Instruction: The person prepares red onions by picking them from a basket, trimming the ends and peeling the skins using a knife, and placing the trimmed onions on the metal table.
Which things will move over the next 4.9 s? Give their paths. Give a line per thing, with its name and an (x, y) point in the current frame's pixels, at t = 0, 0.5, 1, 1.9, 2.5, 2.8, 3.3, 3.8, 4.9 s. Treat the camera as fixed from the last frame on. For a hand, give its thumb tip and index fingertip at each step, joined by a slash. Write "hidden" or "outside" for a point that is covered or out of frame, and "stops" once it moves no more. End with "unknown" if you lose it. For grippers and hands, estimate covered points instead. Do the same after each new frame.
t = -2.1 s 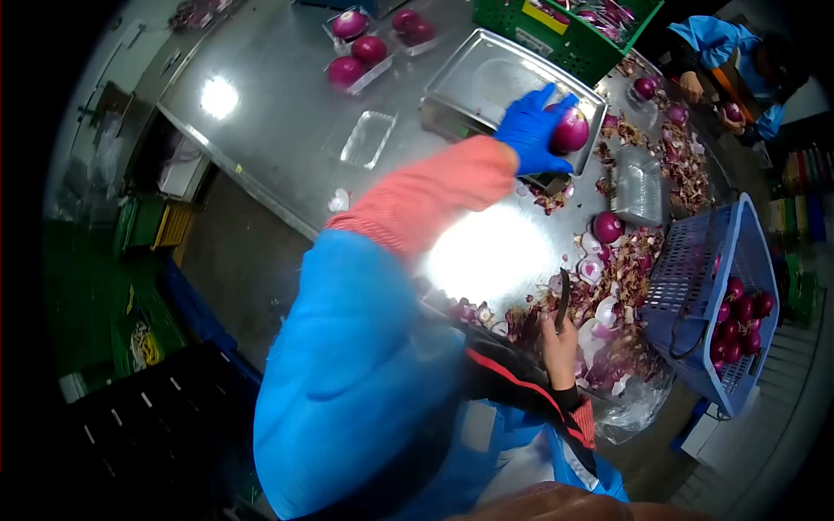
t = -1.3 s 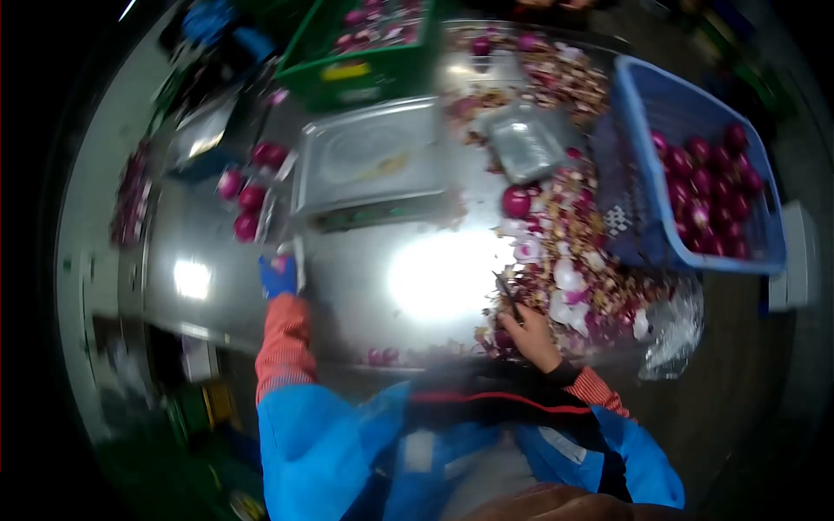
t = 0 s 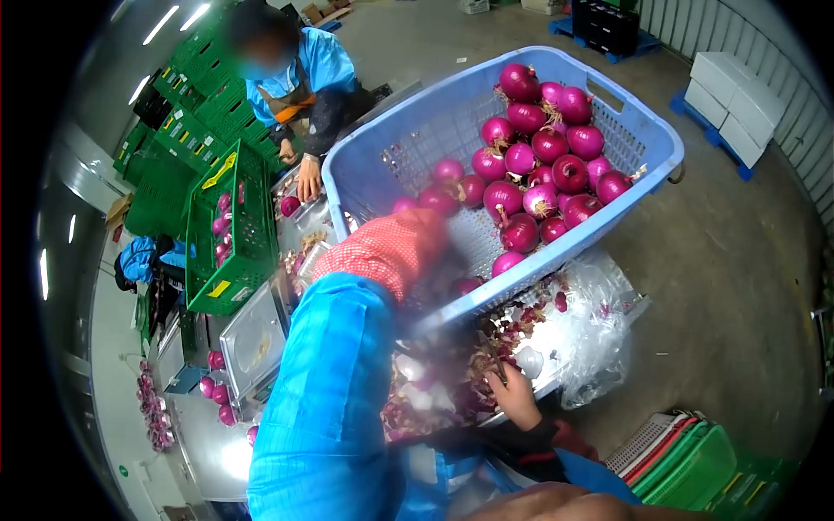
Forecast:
curved paring knife: (498, 370) (486, 394) (406, 388) (406, 414) (419, 410) (419, 414) (385, 427) (408, 402) (384, 398)
red onion: hidden (396, 278) (370, 413) (371, 425) (371, 417) (377, 411) (374, 431) (366, 425) (273, 366)
left hand: (464, 238)/(468, 219) (362, 264)/(409, 240) (348, 414)/(372, 383) (373, 442)/(367, 392) (362, 422)/(361, 380) (375, 448)/(354, 387) (364, 443)/(369, 402) (346, 432)/(355, 395) (286, 370)/(261, 352)
right hand: (484, 376)/(487, 368) (452, 401)/(472, 361) (403, 415)/(411, 393) (431, 421)/(420, 407) (406, 429)/(413, 395) (418, 403)/(404, 411) (406, 422)/(395, 414) (400, 416)/(395, 408) (379, 415)/(384, 399)

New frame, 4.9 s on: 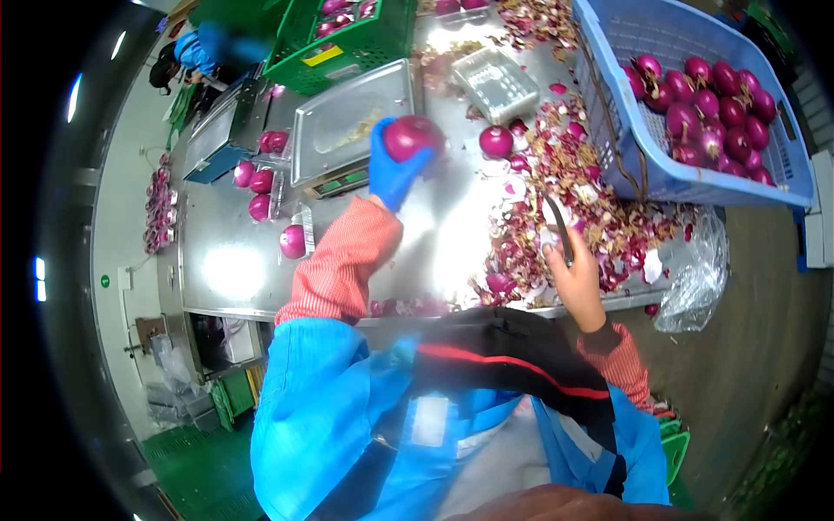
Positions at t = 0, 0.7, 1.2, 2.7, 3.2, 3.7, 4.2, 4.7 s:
curved paring knife: (560, 231) (549, 239) (550, 251) (519, 271) (538, 267) (607, 266) (637, 260) (652, 260)
red onion: (412, 142) (369, 133) (369, 133) (386, 119) (460, 261) (453, 262) stops
red onion: (648, 68) (648, 68) (648, 68) (648, 68) (648, 68) (648, 68) (648, 68) (678, 97)
clear plastic tray: (495, 85) (493, 79) (492, 79) hidden hidden (503, 219) hidden hidden
left hand: (433, 152)/(396, 121) (516, 120)/(508, 114) (531, 110)/(503, 111) (398, 130)/(380, 110) (469, 275)/(480, 231) (671, 74)/(671, 53) (653, 99)/(636, 72) (687, 115)/(689, 105)
right hand: (546, 248)/(555, 231) (544, 255)/(544, 249) (544, 265)/(542, 263) (513, 284)/(514, 278) (532, 276)/(535, 270) (602, 267)/(604, 259) (635, 259)/(630, 254) (645, 263)/(645, 255)

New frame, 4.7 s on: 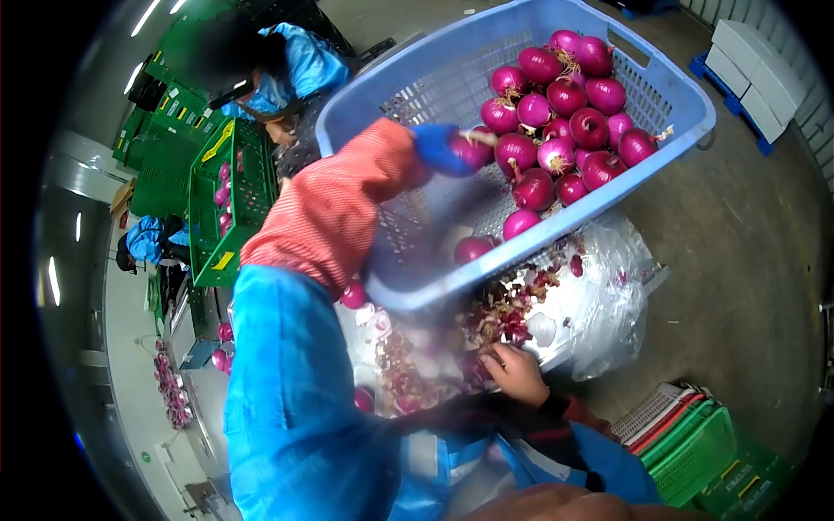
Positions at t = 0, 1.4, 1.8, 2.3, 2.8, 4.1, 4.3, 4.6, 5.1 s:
curved paring knife: (493, 354) (432, 404) (433, 386) (428, 395) (433, 375) (471, 371) (440, 382) (374, 374) (360, 365)
red onion: (472, 148) (400, 390) (387, 398) (379, 422) (392, 413) (377, 406) (390, 410) (352, 409) (337, 389)
clear plastic tray: (365, 376) (365, 376) (365, 376) (365, 376) (365, 376) (365, 376) (365, 376) (370, 380) (380, 387)
left hand: (471, 174)/(484, 148) (383, 415)/(386, 355) (385, 412)/(391, 358) (386, 435)/(394, 380) (388, 411)/(404, 369) (396, 412)/(382, 356) (413, 427)/(389, 370) (348, 423)/(344, 402) (347, 419)/(344, 410)
right hand: (480, 364)/(483, 353) (412, 411)/(420, 373) (436, 399)/(441, 389) (454, 395)/(441, 381) (432, 393)/(431, 373) (449, 391)/(466, 357) (426, 396)/(428, 370) (373, 405)/(376, 372) (362, 373)/(358, 357)

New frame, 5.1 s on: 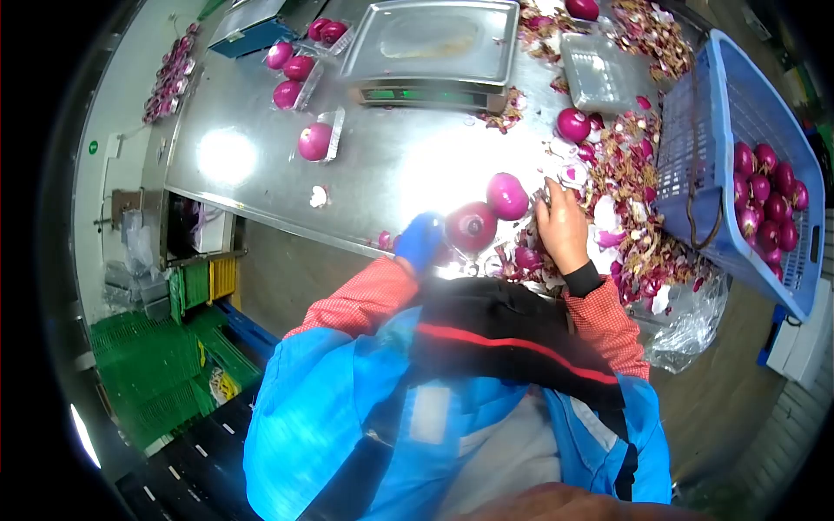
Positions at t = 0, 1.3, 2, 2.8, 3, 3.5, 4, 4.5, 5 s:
curved paring knife: (545, 193) (463, 173) (529, 194) (597, 241) (587, 240) (600, 241) (632, 281) (673, 302) (684, 299)
red onion: (470, 227) (258, 107) (265, 90) stops
red onion: (507, 195) (243, 104) (248, 95) stops
clear plastic tray: (487, 216) (254, 108) (256, 96) stops
clear plastic tray: (599, 73) (599, 73) (605, 77) (608, 76) (611, 75) (517, 241) (524, 207) stops
left hand: (442, 226)/(442, 212) (264, 116)/(263, 123) (598, 63)/(596, 66) (619, 106)/(589, 94) (637, 92)/(615, 86) (533, 244)/(526, 231) (775, 210)/(778, 192) (714, 136)/(715, 122) (657, 94)/(655, 87)
right hand: (542, 203)/(550, 184) (456, 195)/(455, 188) (514, 212)/(515, 208) (585, 254)/(583, 252) (576, 254)/(575, 250) (588, 254)/(586, 253) (627, 282)/(626, 274) (670, 303)/(668, 294) (684, 296)/(681, 288)

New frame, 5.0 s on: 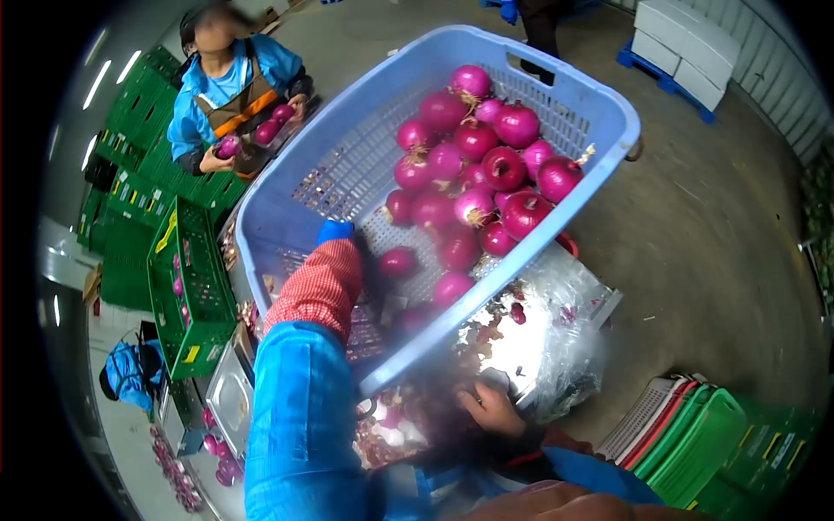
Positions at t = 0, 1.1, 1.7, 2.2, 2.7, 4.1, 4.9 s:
curved paring knife: (472, 392) (412, 444) (415, 458) (396, 471) (386, 475) (437, 436) (447, 436)
red onion: hidden (376, 449) (389, 443) (391, 461) (390, 457) hidden hidden
red onion: (400, 207) (400, 207) (400, 207) (400, 207) (400, 207) (399, 205) (381, 182)
left hand: (348, 231)/(344, 227) (380, 496)/(356, 456) (390, 494)/(361, 434) (376, 499)/(374, 447) (394, 498)/(376, 453) (392, 228)/(384, 199) (367, 219)/(366, 177)
right hand: (457, 401)/(458, 389) (435, 450)/(420, 439) (412, 457)/(404, 469) (424, 469)/(405, 460) (375, 488)/(379, 463) (428, 448)/(436, 436) (430, 448)/(437, 436)

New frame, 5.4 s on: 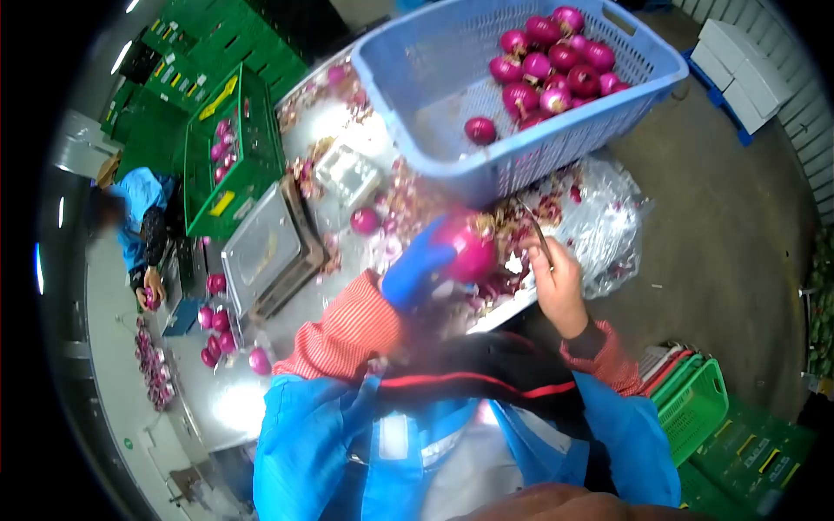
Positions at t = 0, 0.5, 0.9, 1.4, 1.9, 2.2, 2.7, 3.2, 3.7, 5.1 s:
curved paring knife: (542, 242) (481, 287) (511, 273) (481, 274) (471, 284) (464, 268) (453, 276) (384, 294) (391, 299) (349, 303)
red onion: hidden (356, 314) (356, 314) (356, 314) (356, 314) (356, 314) (356, 314) (357, 316) (358, 318) (205, 295)
red onion: (467, 246) (453, 300) (452, 285) (444, 280) (443, 290) (452, 289) (418, 299) (379, 317) (379, 316) (206, 285)
clear plastic tray: (350, 318) (350, 318) (350, 318) (350, 318) (350, 318) (350, 318) (350, 318) (350, 318) (357, 324) (208, 292)
left hand: (448, 250)/(464, 217) (436, 302)/(453, 270) (450, 298)/(453, 252) (448, 304)/(438, 250) (452, 315)/(442, 260) (463, 319)/(449, 265) (429, 321)/(405, 278) (366, 319)/(357, 300) (332, 312)/(338, 304) (199, 295)/(195, 300)
right hand: (531, 251)/(530, 243) (504, 293)/(491, 268) (495, 292)/(504, 259) (477, 285)/(481, 272) (492, 290)/(486, 267) (460, 295)/(464, 266) (438, 303)/(451, 253) (384, 314)/(392, 305) (397, 317)/(400, 305) (351, 320)/(353, 318)

